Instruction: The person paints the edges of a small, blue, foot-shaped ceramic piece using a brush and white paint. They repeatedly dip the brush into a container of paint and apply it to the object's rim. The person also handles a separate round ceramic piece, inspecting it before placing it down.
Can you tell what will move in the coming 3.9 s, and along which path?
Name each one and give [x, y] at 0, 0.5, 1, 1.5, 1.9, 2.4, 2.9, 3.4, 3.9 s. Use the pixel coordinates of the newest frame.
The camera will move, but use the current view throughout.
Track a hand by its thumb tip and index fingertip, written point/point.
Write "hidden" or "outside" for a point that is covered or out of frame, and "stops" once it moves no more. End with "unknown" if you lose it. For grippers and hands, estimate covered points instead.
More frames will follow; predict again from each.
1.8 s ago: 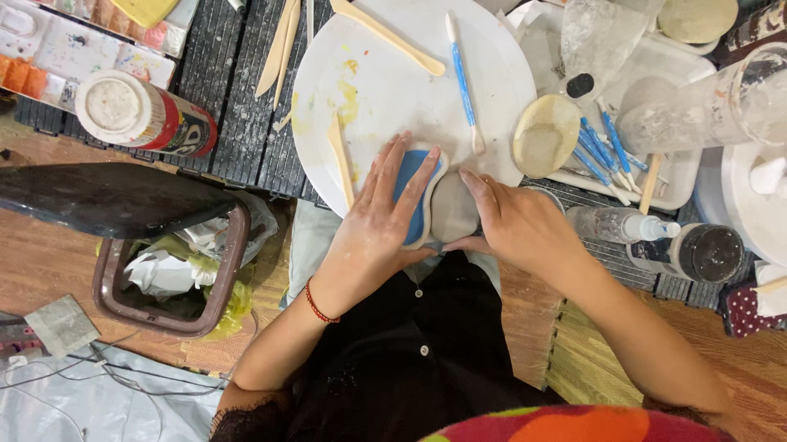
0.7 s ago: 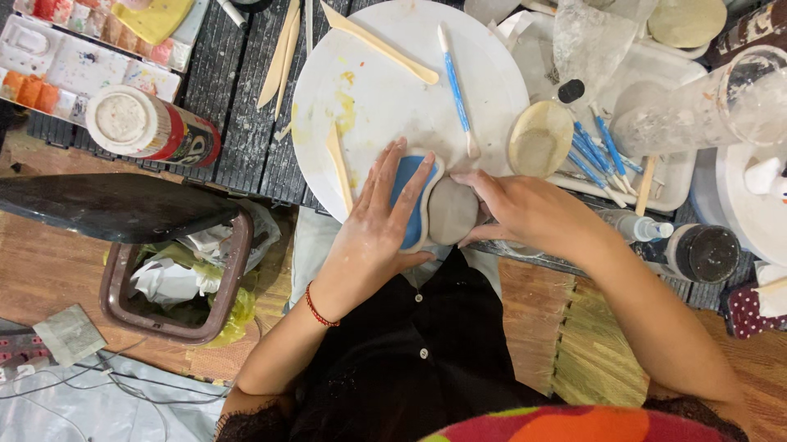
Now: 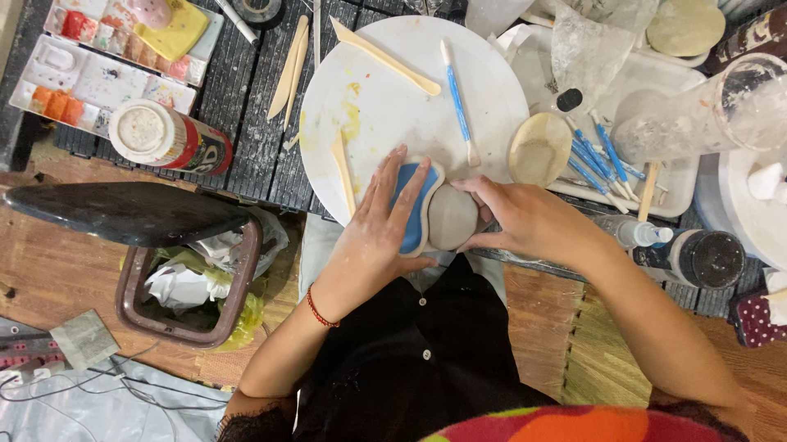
round gray clay disc: [453, 216] [452, 219] [452, 220] [450, 217] [449, 217] [478, 237] [424, 259] [432, 270] [475, 284]
blue-handled brush with white ends: [459, 103] [459, 103] [459, 103] [459, 103] [459, 103] [459, 103] [459, 103] [450, 103] [598, 220]
left hand: [435, 269]/[426, 162] [433, 262]/[448, 183] [431, 260]/[453, 190] [431, 261]/[441, 176] [430, 263]/[424, 159] [459, 309]/[415, 181] [437, 263]/[437, 227] [452, 275]/[448, 244] [498, 296]/[497, 269]
right hand: [465, 250]/[458, 180] [459, 254]/[461, 186] [458, 254]/[460, 186] [455, 256]/[458, 185] [449, 259]/[458, 181] [458, 271]/[508, 205] [469, 212]/[485, 169] [455, 138]/[472, 131] [538, 237]/[546, 223]

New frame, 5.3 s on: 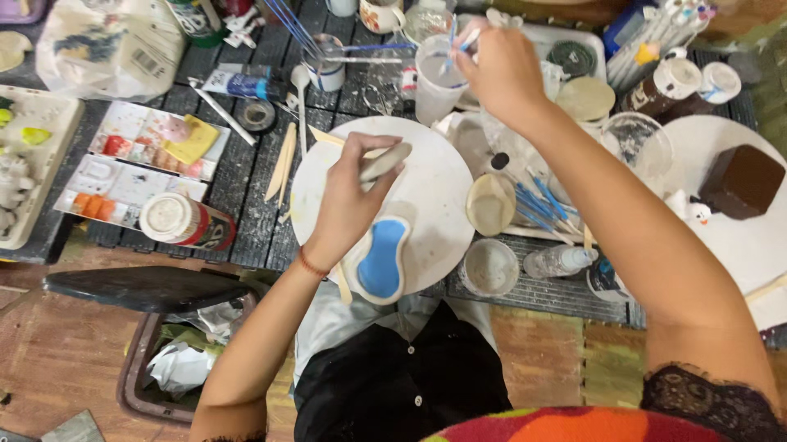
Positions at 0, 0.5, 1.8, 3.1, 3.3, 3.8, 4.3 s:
round gray clay disc: [385, 162] [407, 187] [454, 285] stops
blue-handled brush with white ends: [462, 47] [574, 58] [581, 270] [565, 288] [554, 306] [547, 309] [579, 294]
left hand: [399, 168]/[389, 143] [426, 201]/[433, 164] [476, 292]/[481, 262] [466, 285]/[470, 255] stops
right hand: [452, 54]/[459, 48] [596, 44]/[586, 63] [580, 258]/[582, 271] [595, 294]/[568, 292] [564, 312]/[548, 300] [551, 320]/[540, 311] [596, 308]/[572, 289]

